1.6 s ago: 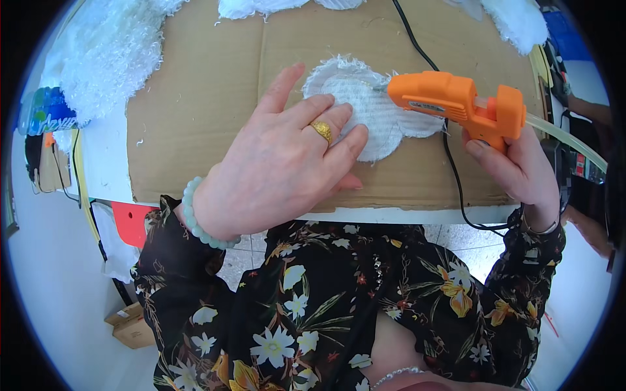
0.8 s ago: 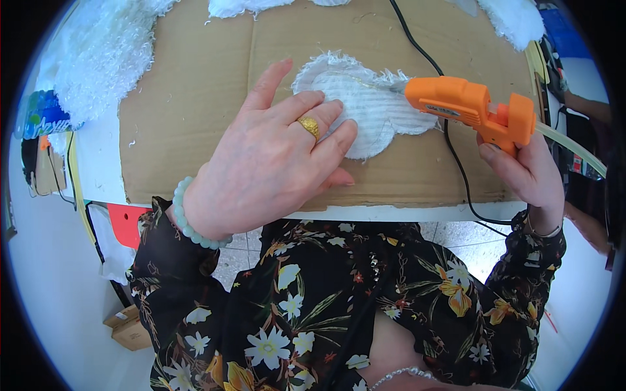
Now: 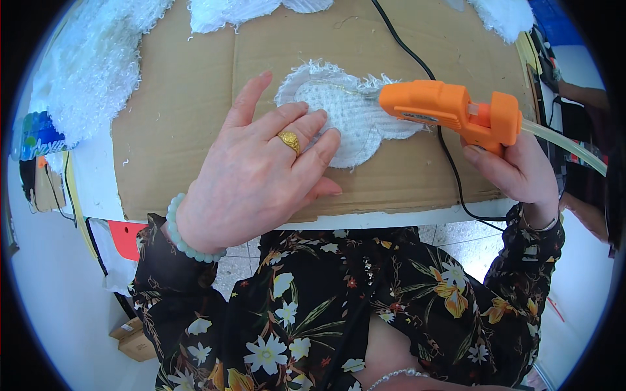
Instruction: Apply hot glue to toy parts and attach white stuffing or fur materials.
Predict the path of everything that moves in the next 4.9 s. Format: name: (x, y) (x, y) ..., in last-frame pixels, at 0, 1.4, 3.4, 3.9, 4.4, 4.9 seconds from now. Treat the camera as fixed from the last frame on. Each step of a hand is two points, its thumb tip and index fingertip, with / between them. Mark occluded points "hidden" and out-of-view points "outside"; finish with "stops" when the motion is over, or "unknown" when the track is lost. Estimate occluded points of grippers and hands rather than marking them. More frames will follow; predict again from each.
orange hot glue gun: (452, 109) (470, 111) (464, 117) (460, 115) (489, 69) (414, 34)
right hand: (474, 158)/(457, 117) (490, 157)/(471, 118) (480, 164)/(474, 130) (483, 164)/(471, 133) (498, 125)/(461, 78) (418, 55)/(384, 38)

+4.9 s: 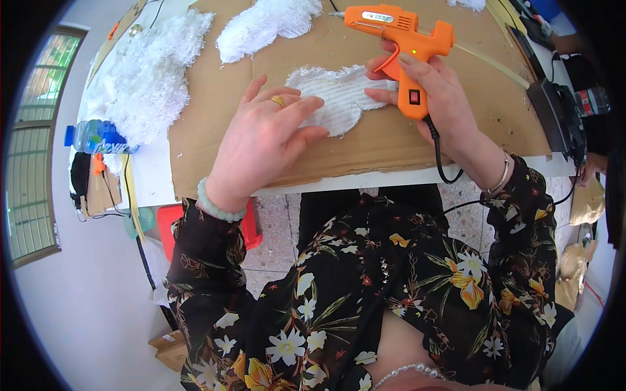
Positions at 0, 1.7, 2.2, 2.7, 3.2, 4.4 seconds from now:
orange hot glue gun: (403, 37) (413, 58) (413, 58) (456, 67) (440, 102) (441, 97)
white ribbed fur fabric cutout: (335, 97) (347, 109) (353, 112) (350, 110) (347, 112) (356, 113)
left hand: (318, 127)/(316, 102) (319, 113)/(343, 91) (333, 108)/(355, 85) (342, 95)/(348, 75) (345, 84)/(348, 80) (351, 85)/(354, 84)
right hand: (407, 53)/(384, 47) (413, 71)/(390, 70) (413, 71)/(390, 71) (463, 92)/(434, 77) (451, 143)/(442, 126) (450, 134)/(446, 117)

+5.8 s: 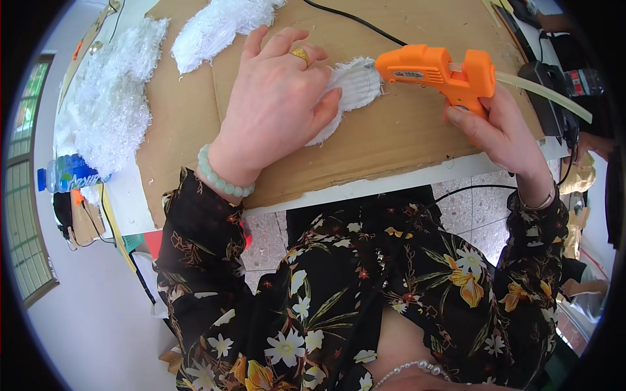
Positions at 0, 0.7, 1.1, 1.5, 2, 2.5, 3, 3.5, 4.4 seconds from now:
orange hot glue gun: (442, 72) (470, 50) (469, 51) (451, 48) (439, 41) (439, 36) (424, 41) (340, 59) (342, 59)
white ribbed fur fabric cutout: (331, 96) (324, 90) (295, 90) (295, 90) (295, 90) (295, 90) (295, 90) (314, 80) hidden
left hand: (327, 87)/(320, 76) (323, 100)/(360, 78) (315, 89)/(362, 50) (167, 83)/(153, 64) (353, 138)/(354, 110) (358, 143)/(361, 105) (248, 124)/(238, 108) (249, 62)/(251, 56) unknown
right hand: (457, 115)/(446, 93) (485, 77)/(450, 68) (484, 79)/(450, 72) (468, 79)/(429, 61) (457, 75)/(415, 55) (460, 74)/(418, 53) (448, 87)/(405, 61) (362, 109)/(351, 88) (360, 102)/(365, 86)

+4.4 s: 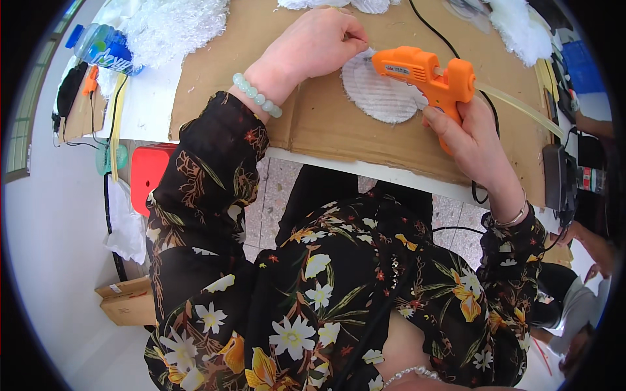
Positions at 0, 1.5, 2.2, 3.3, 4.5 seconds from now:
orange hot glue gun: (428, 76) (436, 93) (468, 79) (432, 94) (432, 97)
right hand: (430, 112)/(432, 104) (439, 137)/(433, 110) (472, 113)/(445, 92) (441, 130)/(430, 120) (440, 137)/(432, 118)

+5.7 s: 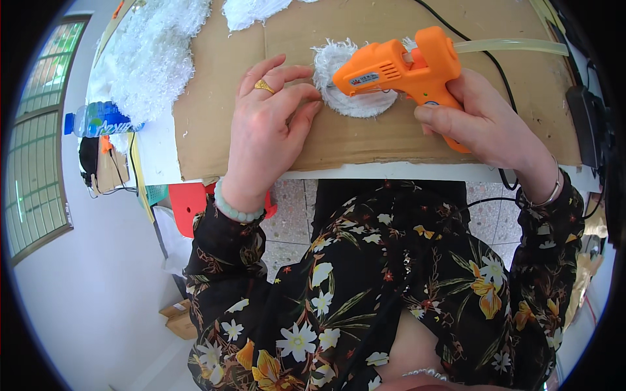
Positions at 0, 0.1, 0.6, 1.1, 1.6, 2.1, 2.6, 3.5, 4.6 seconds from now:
orange hot glue gun: (403, 72) (403, 72) (399, 70) (403, 78) (407, 82) (402, 82) (409, 89) (422, 93) (422, 95)
left hand: (308, 104)/(312, 95) (309, 103)/(313, 94) (313, 101)/(313, 96) (308, 98)/(315, 87) (314, 90)/(317, 83) (311, 92)/(317, 84) (313, 96)/(318, 86) (328, 91)/(316, 82) (341, 146)/(335, 126)
right hand: (422, 114)/(412, 95) (421, 113)/(411, 94) (418, 111)/(405, 80) (424, 117)/(415, 95) (431, 124)/(417, 93) (425, 124)/(422, 105) (432, 128)/(427, 105) (442, 132)/(434, 110) (444, 137)/(426, 106)

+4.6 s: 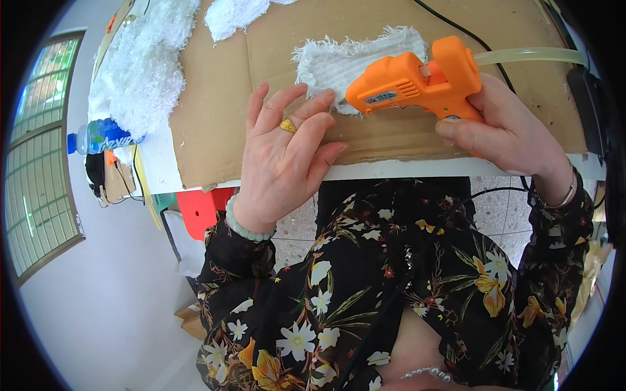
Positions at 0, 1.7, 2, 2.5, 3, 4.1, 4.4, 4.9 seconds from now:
orange hot glue gun: (419, 84) (435, 81) (447, 75) (431, 82) (442, 79) (440, 79) (438, 77) (446, 74)
white ribbed fur fabric cutout: (356, 66) (364, 60) (363, 60) (360, 60) (359, 55) stops
left hand: (336, 144)/(327, 124) (329, 89)/(333, 81) (322, 95)/(334, 77) (349, 105)/(342, 78) (342, 93)/(339, 77) (356, 98)/(346, 60) (354, 97)/(346, 63) (351, 97)/(343, 77)
right hand: (444, 132)/(425, 96) (460, 122)/(445, 92) (470, 122)/(448, 79) (458, 123)/(441, 87) (470, 128)/(442, 76) (466, 115)/(450, 83) (463, 117)/(444, 80) (473, 113)/(451, 77)

